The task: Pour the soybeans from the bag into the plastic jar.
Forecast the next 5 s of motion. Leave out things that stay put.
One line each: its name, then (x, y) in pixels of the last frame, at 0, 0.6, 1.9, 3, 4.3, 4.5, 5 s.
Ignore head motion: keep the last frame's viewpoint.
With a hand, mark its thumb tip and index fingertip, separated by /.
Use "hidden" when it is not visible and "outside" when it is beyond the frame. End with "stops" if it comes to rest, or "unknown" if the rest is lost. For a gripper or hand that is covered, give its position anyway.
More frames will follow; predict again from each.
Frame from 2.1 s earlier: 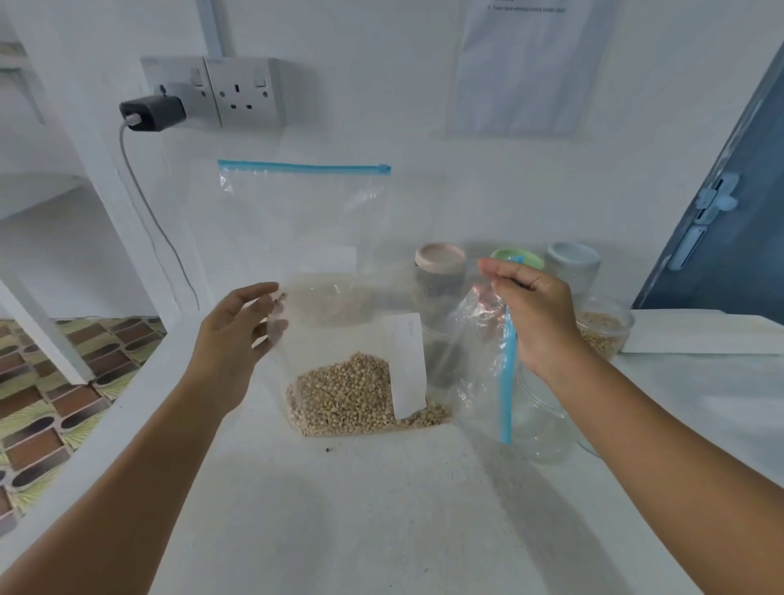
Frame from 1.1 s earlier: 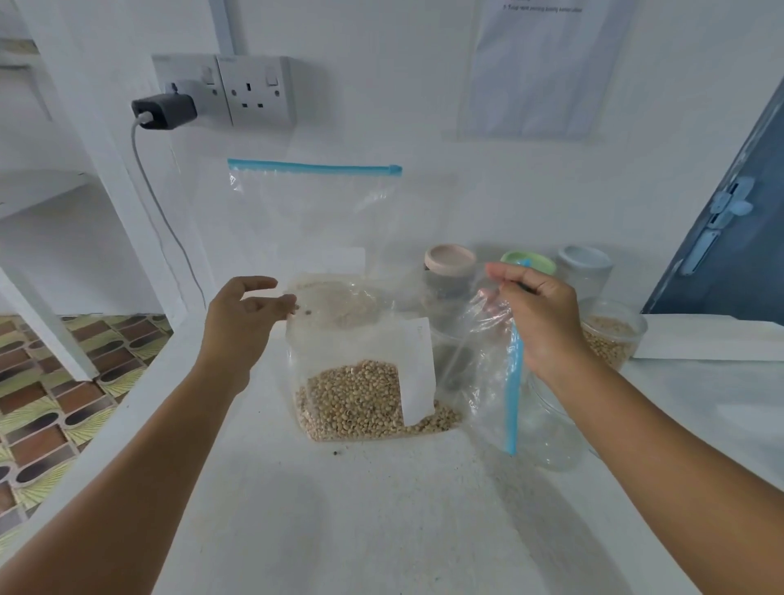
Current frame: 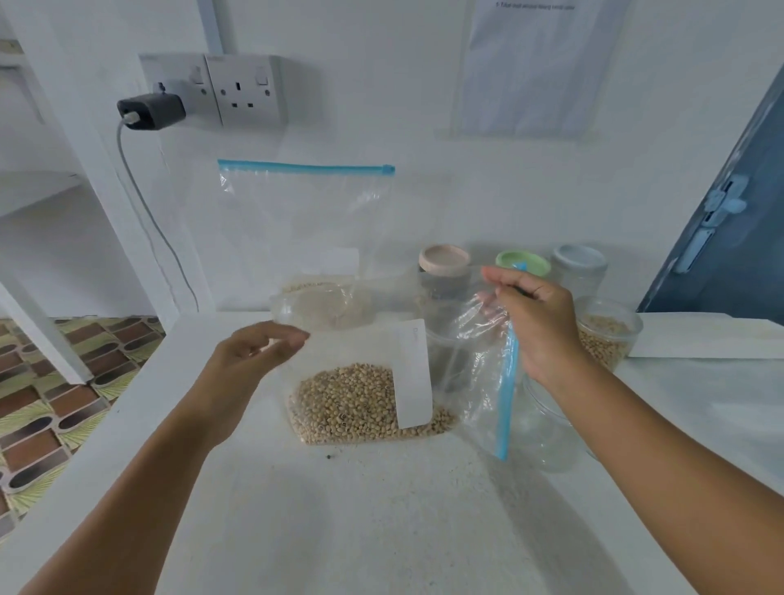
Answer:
clear zip bag of soybeans with white label: (394, 368) (380, 360) (363, 362) (358, 362) (394, 242) (426, 235) (475, 249)
left hand: (306, 335)/(308, 334) (282, 339)/(290, 322) (270, 354)/(286, 342) (277, 357)/(289, 334) (282, 204)/(289, 189) (320, 193)/(324, 178) (384, 185)/(389, 174)
right hand: (501, 291)/(487, 270) (462, 330)/(446, 304) (453, 421)/(426, 383) (437, 352)/(426, 326) (506, 233)/(506, 203) (544, 233)/(547, 204) (591, 261)/(593, 232)

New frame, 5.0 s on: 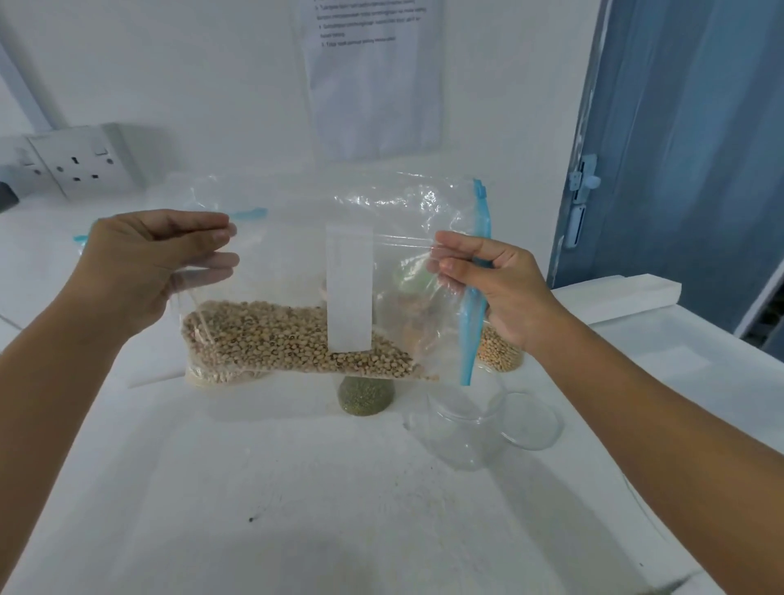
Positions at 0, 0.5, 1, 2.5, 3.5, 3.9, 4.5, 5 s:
clear zip bag of soybeans with white label: (331, 280) (327, 266) (326, 265) (328, 255) (329, 255) (327, 252) (330, 250) (335, 248)
left hand: (220, 238)/(224, 227) (212, 210)/(215, 195) (218, 199)/(222, 185) (229, 181)/(234, 163) (230, 179)/(236, 162) (227, 173)/(231, 155) (230, 169)/(232, 152) (235, 166)/(239, 149)

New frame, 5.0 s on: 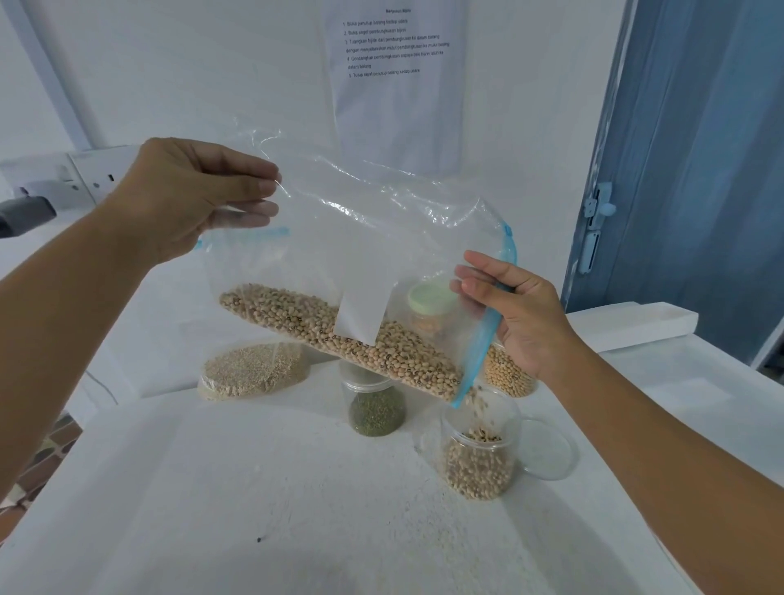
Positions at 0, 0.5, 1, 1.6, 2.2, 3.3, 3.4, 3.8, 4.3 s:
clear zip bag of soybeans with white label: (355, 270) (357, 271) (359, 273) (364, 274) (370, 278) (373, 271) stops
left hand: (265, 190)/(269, 174) (267, 192)/(272, 176) (270, 193)/(274, 178) (278, 196)/(283, 182) (283, 205)/(289, 186) (285, 194)/(290, 173) (286, 191)/(293, 173) (289, 190)/(296, 172) (295, 190)/(302, 173)
right hand: (468, 287)/(466, 258) (468, 289)/(467, 260) (472, 291)/(468, 263) (474, 298)/(472, 268) (479, 300)/(476, 272) stops

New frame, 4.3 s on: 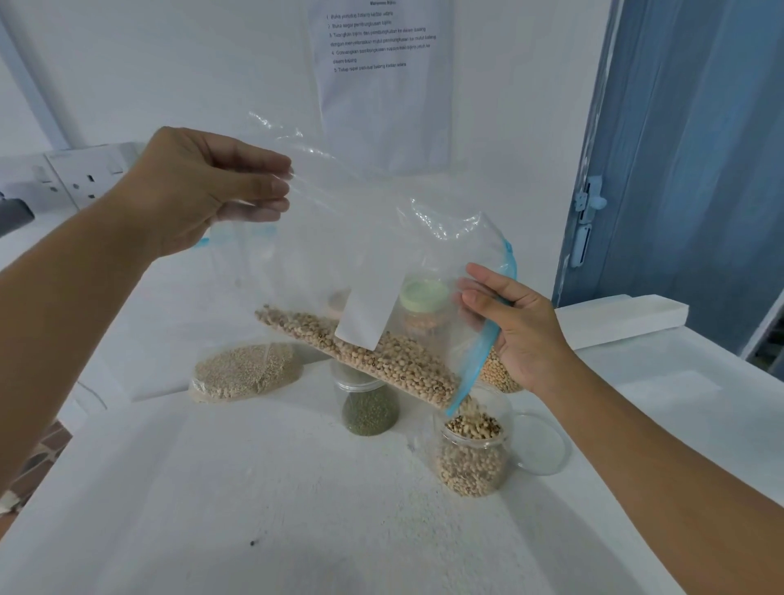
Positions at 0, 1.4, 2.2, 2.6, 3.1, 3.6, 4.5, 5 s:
clear zip bag of soybeans with white label: (364, 270) (366, 268) (370, 266) (370, 266) (367, 268) (367, 268) (374, 266) (385, 277)
left hand: (278, 189)/(285, 171) (278, 183)/(284, 163) (282, 175)/(285, 155) (280, 175)/(282, 155) (279, 179)/(281, 159) (276, 178)/(279, 158) (287, 173)/(291, 152) (300, 188)/(303, 167)
right hand: (468, 299)/(468, 272) (470, 299)/(469, 272) (471, 299)/(473, 271) (472, 298)/(471, 271) (469, 299)/(470, 273) (471, 297)/(471, 269) (476, 297)/(476, 270) (485, 306)/(484, 278)

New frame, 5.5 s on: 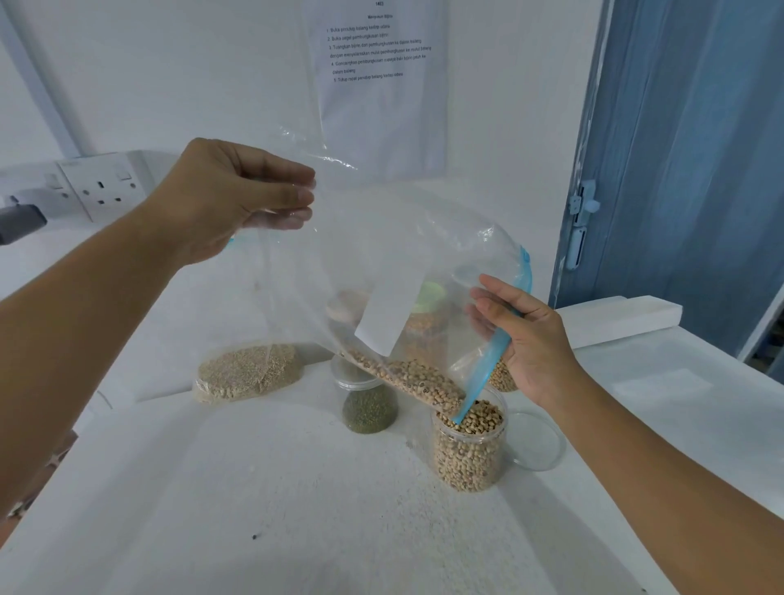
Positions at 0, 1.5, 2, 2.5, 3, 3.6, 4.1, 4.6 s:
clear zip bag of soybeans with white label: (386, 280) (391, 296) (393, 298) (399, 294) (416, 279) (424, 274) (429, 273) (433, 270)
left hand: (306, 196)/(307, 179) (301, 296)/(314, 276) (353, 351)/(360, 339) (354, 349)/(355, 332) (358, 327)/(367, 316) (376, 338)/(385, 324) (372, 340)/(383, 323) (377, 332)/(389, 320)
right hand: (480, 307)/(480, 282) (464, 331)/(460, 307) (466, 332)/(461, 306) (475, 333)/(472, 308) (488, 325)/(487, 301) (494, 328)/(492, 304) stops

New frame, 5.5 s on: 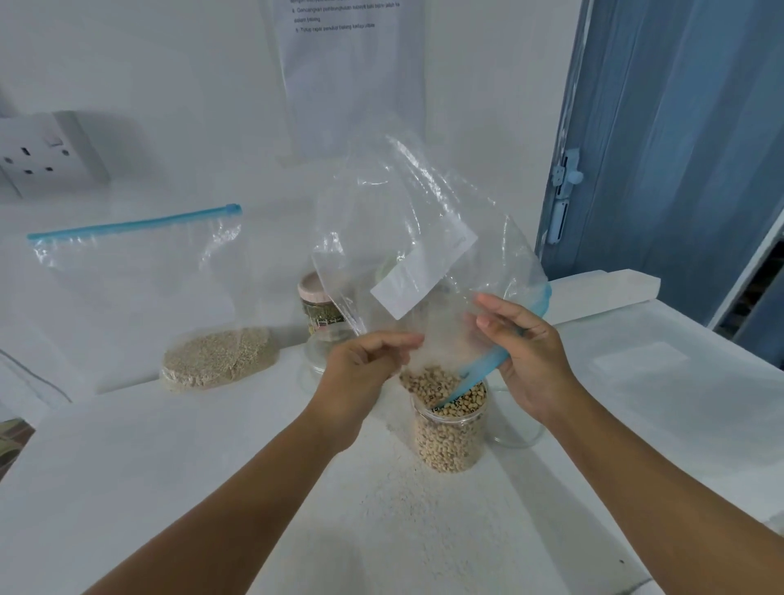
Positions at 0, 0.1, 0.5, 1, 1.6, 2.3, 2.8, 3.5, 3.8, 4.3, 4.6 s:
clear zip bag of soybeans with white label: (426, 267) (427, 273) (425, 293) (426, 301) (430, 307) stops
left hand: (399, 358)/(418, 340) (401, 356)/(418, 338) (405, 350)/(422, 338) (419, 350)/(426, 331) (423, 356)/(425, 328) (419, 366)/(421, 331) (419, 369)/(418, 319) (418, 358)/(421, 312) (416, 357)/(419, 311) (419, 354)/(419, 308) (422, 358)/(420, 311)
right hand: (481, 324)/(478, 299) (475, 331)/(474, 301) (465, 347)/(466, 316) (462, 353)/(469, 307) (459, 355)/(469, 310) (460, 353)/(471, 312) (463, 351)/(476, 311) (465, 345)/(480, 304) (462, 344)/(477, 306) stops

